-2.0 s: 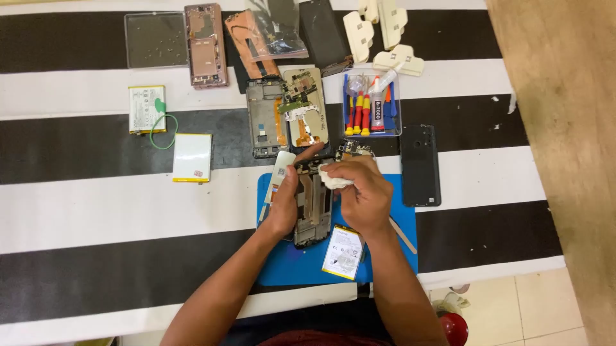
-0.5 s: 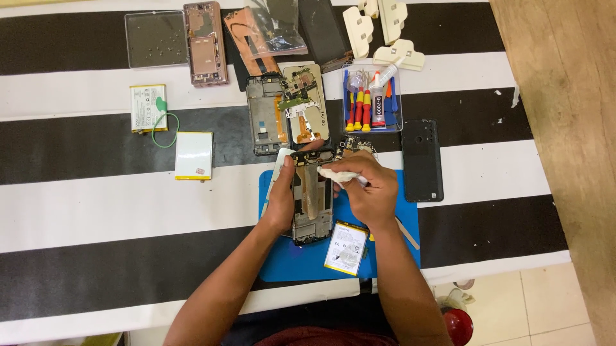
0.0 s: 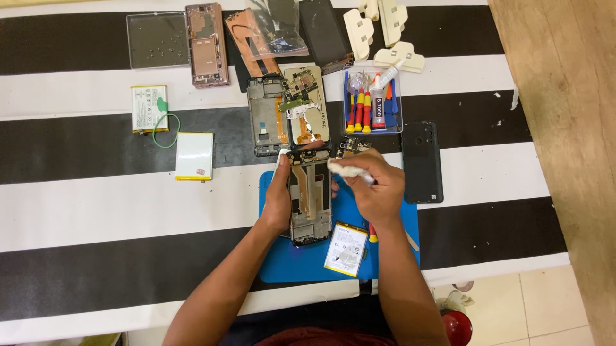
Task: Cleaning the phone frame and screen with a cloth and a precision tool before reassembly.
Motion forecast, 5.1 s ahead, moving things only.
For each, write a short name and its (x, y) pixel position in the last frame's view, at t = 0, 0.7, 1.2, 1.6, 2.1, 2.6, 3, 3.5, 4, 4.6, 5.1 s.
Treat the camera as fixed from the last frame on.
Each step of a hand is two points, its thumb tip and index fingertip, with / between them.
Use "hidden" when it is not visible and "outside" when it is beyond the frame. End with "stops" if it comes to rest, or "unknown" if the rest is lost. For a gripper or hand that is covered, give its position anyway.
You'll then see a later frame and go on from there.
gray and black phone midframe: (310, 197) (303, 189) (296, 179) (302, 181) (293, 180) (297, 183) (304, 187) (319, 195) (293, 177) (290, 169) (298, 165)
crumpled white cleaning cloth: (348, 171) (344, 173) (334, 183) (339, 173) (326, 186) (332, 190) (331, 176) (351, 169) (327, 182) (342, 176) (341, 184)
left hand: (284, 154)/(320, 144) (270, 144)/(289, 149) (240, 144)/(308, 136) (251, 143)/(299, 142) (255, 148)/(284, 128) (262, 152)/(287, 129) (270, 154)/(296, 133) (295, 160)/(316, 170) (260, 148)/(284, 151) (245, 149)/(268, 136) (265, 146)/(259, 114)
right hand: (340, 166)/(338, 165) (336, 172)/(335, 166) (328, 176)/(328, 173) (337, 167)/(332, 162) (326, 178)/(318, 179) (335, 176)/(323, 182) (334, 167)/(324, 168) (355, 158)/(346, 159) (335, 172)/(318, 178) (330, 178)/(324, 164) (327, 187)/(324, 177)

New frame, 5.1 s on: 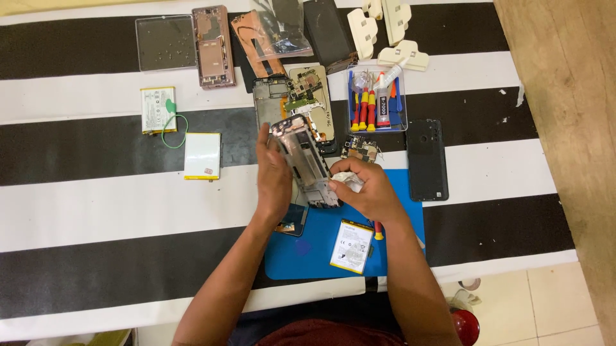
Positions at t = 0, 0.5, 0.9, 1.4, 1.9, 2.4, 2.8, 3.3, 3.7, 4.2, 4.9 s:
gray and black phone midframe: (304, 162) (304, 174) (317, 185) (312, 185) (318, 186) (326, 193) (325, 196) (328, 195) (327, 198) (318, 188) (320, 197)
crumpled white cleaning cloth: (346, 181) (340, 195) (368, 165) (378, 162) (370, 162) (347, 161) (332, 167) (350, 163) (331, 174) (379, 155) (325, 168)
left hand: (271, 143)/(266, 112) (290, 156)/(314, 134) (296, 157)/(338, 152) (255, 154)/(322, 129) (295, 145)/(326, 132) (314, 154)/(331, 140) (314, 159)/(332, 139) (311, 165)/(318, 150) (313, 163)/(332, 141) (294, 155)/(318, 134) (302, 156)/(306, 149)
right hand: (333, 183)/(329, 173) (324, 197)/(320, 187) (368, 162)/(367, 140) (376, 153)/(378, 137) (366, 152)/(367, 141) (346, 155)/(344, 149) (328, 161)/(326, 161) (349, 155)/(347, 156) (325, 163)/(325, 168) (372, 146)/(390, 134) (322, 162)/(319, 156)

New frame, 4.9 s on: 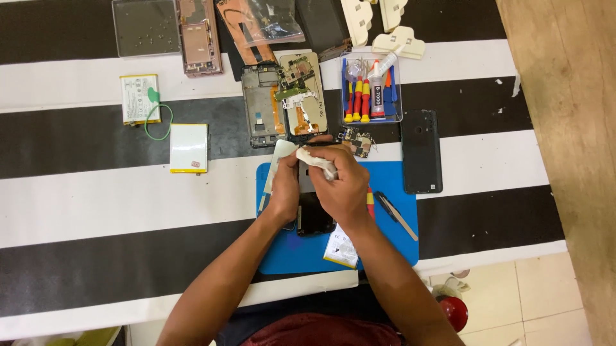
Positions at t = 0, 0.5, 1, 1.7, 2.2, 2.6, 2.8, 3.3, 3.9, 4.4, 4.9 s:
gray and black phone midframe: (312, 190) (303, 173) (291, 164) (296, 170) (303, 186) (303, 179) (306, 182) (304, 181) stops
crumpled white cleaning cloth: (317, 162) (296, 179) (309, 183) (355, 149) (293, 151) (329, 141) (327, 141) (320, 147) (346, 143) (331, 154) (341, 145)
left hand: (293, 148)/(297, 141) (281, 132)/(310, 116) (257, 132)/(285, 106) (246, 138)/(292, 113) (279, 133)/(299, 134) (257, 153)/(293, 131) (277, 159)/(300, 143) (290, 152)/(299, 142) (258, 154)/(296, 123) (265, 160)/(291, 143) (252, 155)/(297, 123)
right hand: (314, 156)/(311, 151) (298, 174)/(290, 169) (309, 189)/(307, 176) (356, 170)/(364, 128) (294, 169)/(300, 148) (337, 153)/(342, 139) (328, 157)/(330, 142) (340, 154)/(322, 154) (339, 154)/(350, 129) (328, 154)/(333, 147) (349, 143)/(350, 140)

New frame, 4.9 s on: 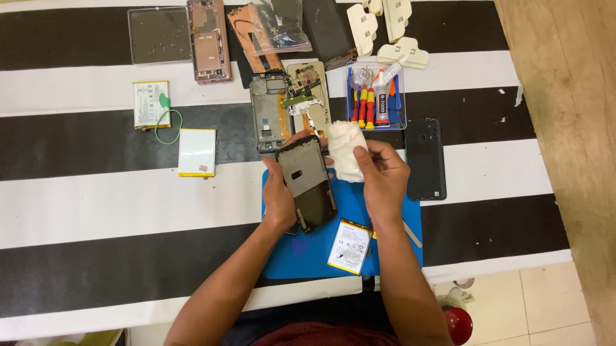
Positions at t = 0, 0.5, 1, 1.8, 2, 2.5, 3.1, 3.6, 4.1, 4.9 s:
gray and black phone midframe: (307, 184) (316, 191) (314, 189) (304, 183) (302, 179) (301, 183) (278, 174) (275, 172) (289, 178) (303, 177)
crumpled white cleaning cloth: (346, 150) (345, 150) (344, 149) (289, 160) (283, 171) (291, 188) (317, 198) (311, 197) (352, 189) (343, 225)
left hand: (260, 158)/(304, 128) (272, 167)/(326, 144) (273, 159)/(321, 139) (268, 155)/(303, 135) (263, 152)/(302, 136) (257, 153)/(288, 133) (230, 149)/(252, 123) (220, 151)/(248, 121) (234, 150)/(266, 123) (250, 156)/(304, 129)
right hand: (354, 148)/(356, 145) (353, 149)/(354, 145) (343, 153)/(348, 141) (301, 178)/(286, 165) (296, 190)/(279, 184) (306, 204)/(291, 200) (327, 219)/(319, 205) (315, 217)/(310, 204) (364, 192)/(365, 177) (340, 199)/(333, 196)

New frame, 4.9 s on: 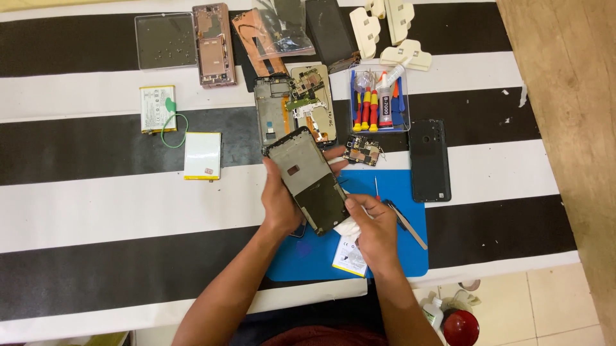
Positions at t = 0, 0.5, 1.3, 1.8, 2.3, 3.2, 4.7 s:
gray and black phone midframe: (307, 181) (312, 177) (308, 178) (306, 178) (286, 166) (312, 176) (280, 161)
crumpled white cleaning cloth: (347, 228) (349, 227) (343, 229) (342, 228) (346, 189) (295, 167) (296, 191)
left hand: (255, 160)/(308, 133) (269, 165)/(321, 137) (272, 155)/(330, 148) (272, 154)/(325, 146) (270, 157)/(290, 126) (300, 189)/(308, 165) (262, 168)/(288, 135)
right hand: (344, 202)/(337, 199) (348, 197)/(340, 196) (342, 202)/(336, 198) (341, 208)/(336, 195) (352, 207)/(357, 189) (311, 189)/(301, 168) (294, 221)/(294, 191)

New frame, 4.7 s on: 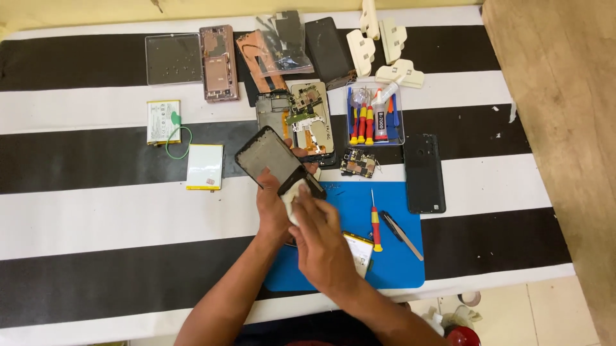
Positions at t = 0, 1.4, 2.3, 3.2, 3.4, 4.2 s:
gray and black phone midframe: (279, 170) (306, 185) (311, 183) (279, 176) (277, 177) (285, 181)
crumpled white cleaning cloth: (294, 199) (315, 155) (298, 172) (298, 217) (314, 216) (330, 241)
left hand: (261, 176)/(287, 146) (296, 190)/(319, 151) (298, 192)/(329, 163) (263, 168)/(290, 145) (264, 169)/(288, 144) (271, 175)/(297, 145)
right hand: (292, 228)/(292, 199) (302, 205)/(311, 159) (307, 242)/(301, 171) (309, 242)/(300, 217) (326, 241)/(321, 213) (333, 219)/(327, 200)

